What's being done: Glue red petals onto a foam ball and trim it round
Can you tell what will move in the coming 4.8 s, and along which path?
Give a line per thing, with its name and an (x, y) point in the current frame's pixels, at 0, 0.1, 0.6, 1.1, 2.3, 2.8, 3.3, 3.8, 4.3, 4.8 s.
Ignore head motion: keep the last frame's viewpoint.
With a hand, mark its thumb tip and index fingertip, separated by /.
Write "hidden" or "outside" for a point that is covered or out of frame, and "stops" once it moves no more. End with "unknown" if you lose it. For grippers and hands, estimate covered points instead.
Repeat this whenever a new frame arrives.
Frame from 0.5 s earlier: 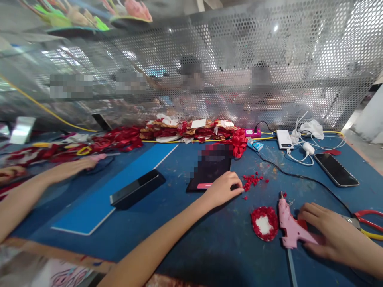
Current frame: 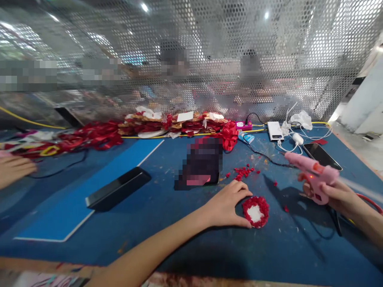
foam ball with red petals: (256, 212) (256, 213) (250, 194) (251, 195) (237, 181) (255, 197) (249, 208) (246, 193) (248, 198) (246, 189)
pink hot glue gun: (314, 171) (320, 171) (302, 216) (295, 222) (279, 228) stops
small red petal: (275, 184) (275, 184) (275, 184) (275, 184) (275, 185) (264, 182) (265, 182) (259, 186) (254, 190) hidden
left hand: (250, 228)/(253, 197) (252, 237)/(257, 198) (252, 208)/(249, 180) (254, 211)/(249, 179) (244, 196)/(231, 167) (246, 200)/(242, 179) (245, 195)/(247, 192) (237, 188)/(238, 180) (241, 194)/(242, 183) (236, 185)/(236, 176)
right hand: (317, 184)/(299, 180) (321, 183)/(301, 177) (295, 220)/(293, 218) (295, 221)/(288, 222) (282, 189)/(275, 186) (264, 181)/(265, 185) (265, 184)/(266, 183) (260, 187)/(259, 190) (254, 190)/(258, 190) (253, 192)/(257, 187)

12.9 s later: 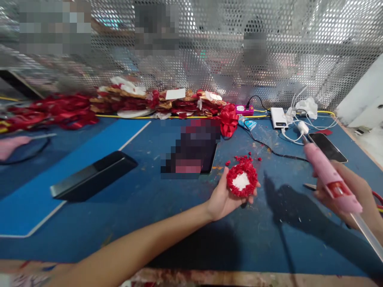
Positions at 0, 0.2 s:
foam ball with red petals: (242, 180) (250, 187)
pink hot glue gun: (329, 177) (314, 198)
left hand: (227, 165)/(256, 182) (237, 171)/(265, 186)
right hand: (313, 186)/(319, 178) (308, 214)/(298, 210)

